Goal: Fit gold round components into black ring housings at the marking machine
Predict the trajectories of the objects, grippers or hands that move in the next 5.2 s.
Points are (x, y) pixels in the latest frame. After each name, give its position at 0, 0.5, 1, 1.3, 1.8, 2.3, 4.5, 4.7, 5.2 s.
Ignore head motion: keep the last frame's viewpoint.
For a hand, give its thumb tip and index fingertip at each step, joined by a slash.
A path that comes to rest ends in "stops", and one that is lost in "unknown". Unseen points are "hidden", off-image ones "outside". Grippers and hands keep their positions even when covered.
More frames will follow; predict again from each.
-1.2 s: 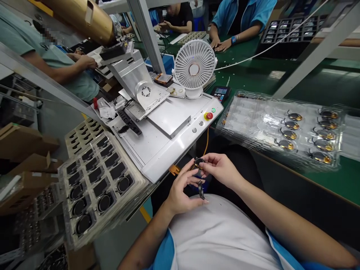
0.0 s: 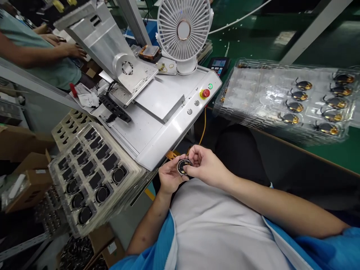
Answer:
black ring housing: (184, 167) (185, 168) (185, 166) (180, 164) (176, 165) (177, 160) hidden hidden hidden
round black and gold component: (184, 167) (185, 167) (185, 166) (180, 164) (176, 165) (177, 160) hidden hidden hidden
black ring housing: (71, 186) (71, 186) (71, 186) (71, 186) (71, 186) (71, 186) (73, 198) (81, 184) (61, 79)
left hand: (188, 178)/(177, 158) (190, 180)/(178, 158) (192, 176)/(180, 160) (186, 171)/(173, 156) (183, 173)/(167, 154) (185, 166)/(166, 149) (80, 189)/(84, 188) (78, 194)/(83, 195) (26, 89)/(36, 95)
right hand: (184, 170)/(190, 160) (185, 169)/(190, 159) (179, 168)/(192, 165) (171, 166)/(185, 163) (178, 91)/(184, 93) (174, 163)/(185, 162) unknown

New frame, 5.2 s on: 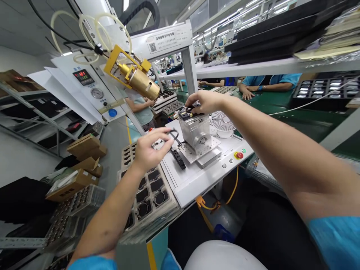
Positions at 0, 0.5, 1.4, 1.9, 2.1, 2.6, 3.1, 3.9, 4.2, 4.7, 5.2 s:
black ring housing: (190, 110) hidden hidden (230, 213) (227, 215) (228, 217) (229, 218) (222, 215) (220, 216) (228, 223) (228, 223)
round black and gold component: (353, 173) (353, 173) (353, 173) (353, 173) (353, 173) (353, 173) (320, 171) (227, 193) (224, 192) (221, 190) (228, 195)
black ring housing: (173, 135) (193, 111) (189, 108) hidden hidden hidden hidden hidden hidden hidden hidden
left hand: (171, 141)/(171, 142) (202, 125)/(196, 111) (222, 213)/(220, 201) (230, 217)/(226, 203) (227, 218)/(223, 206) (232, 221)/(227, 209) (234, 227)/(229, 209) (223, 221)/(222, 197) (220, 224)/(217, 194) (233, 237)/(222, 196) (233, 239)/(228, 203)
right hand: (193, 112)/(186, 108) (235, 139)/(237, 128) (235, 194)/(233, 172) (254, 203)/(253, 189) (333, 170)/(329, 166) outside/(346, 171) (317, 171)/(312, 159) (227, 191)/(230, 195) (220, 149)/(224, 149) (219, 193)/(217, 188) (224, 199)/(226, 197)

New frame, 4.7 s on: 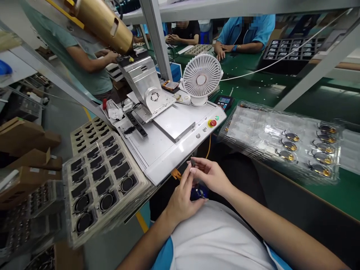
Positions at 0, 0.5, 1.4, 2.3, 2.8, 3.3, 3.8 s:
black ring housing: (200, 193) (200, 193) (191, 184) (190, 184) (190, 183) (185, 182) (185, 177)
round black and gold component: (193, 164) (200, 167) (192, 183) (191, 184) (190, 183) (186, 182) (185, 177)
left hand: (204, 200)/(194, 169) (204, 203)/(200, 175) (194, 196)/(185, 175) (193, 197)/(181, 176) (194, 192)/(184, 176) (191, 191)/(180, 169) (191, 184)/(177, 164)
right hand: (191, 168)/(189, 162) (195, 173)/(198, 169) (191, 187)/(198, 178) (188, 185)/(194, 176) (183, 185)/(195, 183) (191, 119)/(197, 121) (182, 177)/(193, 178)

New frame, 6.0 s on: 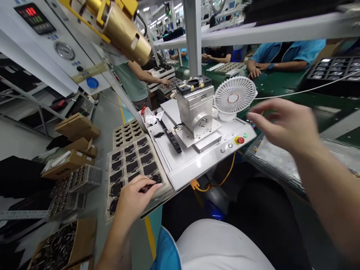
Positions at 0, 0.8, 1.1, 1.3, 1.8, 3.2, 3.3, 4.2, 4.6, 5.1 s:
black ring housing: (195, 82) (208, 77) (253, 125) hidden hidden (221, 200) (228, 206) (212, 202) (209, 200) (209, 206)
round black and gold component: (351, 171) (351, 171) (351, 171) (351, 171) (351, 171) (340, 168) (282, 176) (216, 178) (209, 178) (203, 179)
black ring housing: (154, 180) (183, 82) (195, 84) (198, 82) (198, 82) hidden hidden hidden hidden hidden
left hand: (159, 185)/(156, 187) (186, 81)/(187, 84) (204, 99)/(196, 85) (201, 107)/(196, 82) (200, 196)/(202, 182) (224, 206)/(221, 191) (229, 213)/(228, 192) (212, 210)/(210, 178) (209, 205)/(208, 179) (214, 219)/(201, 181)
right hand: (249, 116)/(252, 114) (210, 84)/(210, 74) (243, 131)/(247, 121) (234, 152)/(242, 137) (235, 162)/(237, 144) (320, 168)/(320, 170) (280, 177)/(276, 179) (220, 181)/(218, 186) (221, 140)/(227, 142) (216, 159)/(223, 162)

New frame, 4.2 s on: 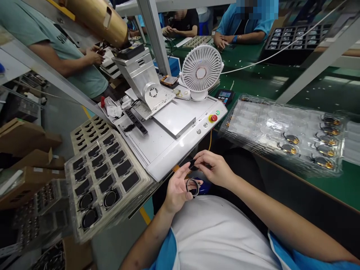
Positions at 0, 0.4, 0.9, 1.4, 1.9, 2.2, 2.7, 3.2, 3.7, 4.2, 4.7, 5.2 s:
black ring housing: (192, 187) (189, 185) (190, 190) (203, 189) (203, 190) (191, 179) (191, 181) (191, 181) (190, 180) (188, 180) (186, 179) (187, 174)
round black and gold component: (192, 163) (187, 164) (181, 166) (201, 161) (201, 164) (201, 170) (193, 179) (194, 180) (192, 179) (190, 178) (187, 180) (187, 175)
left hand: (191, 196)/(189, 163) (189, 191)/(188, 165) (196, 201)/(181, 168) (210, 203)/(201, 172) (207, 201)/(205, 174) (194, 189)/(187, 171) (193, 191)/(186, 172) (193, 192)/(184, 172) (192, 192)/(183, 172) (192, 188)/(182, 172) (192, 187)/(180, 167) (193, 182)/(179, 162)
right hand: (198, 164)/(196, 169) (194, 122)/(200, 124) (191, 143)/(199, 145) (200, 162)/(198, 163) (199, 166)/(202, 167) (198, 170)/(202, 172) (193, 183)/(198, 175) (191, 181)/(196, 173) (186, 182)/(194, 173) (184, 180)/(194, 180) (192, 112)/(199, 116) (185, 174)/(194, 177)

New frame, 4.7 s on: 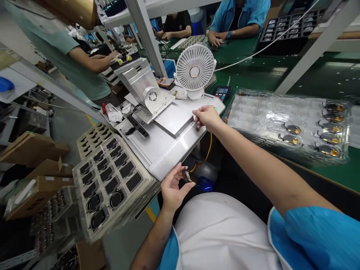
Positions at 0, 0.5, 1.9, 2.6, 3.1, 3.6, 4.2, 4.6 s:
black ring housing: hidden hidden hidden (144, 60) (140, 59) (153, 42) hidden hidden
black ring housing: (116, 200) (116, 200) (116, 200) (117, 201) (108, 164) (129, 58) (142, 57) (142, 57)
left hand: (193, 183)/(180, 165) (194, 179)/(179, 160) (187, 183)/(187, 173) (121, 210)/(118, 202) (105, 177)/(109, 176) (132, 54)/(136, 65) (151, 105)/(142, 72) (178, 182)/(181, 167)
right hand: (189, 111)/(196, 114) (186, 172)/(195, 174) unknown

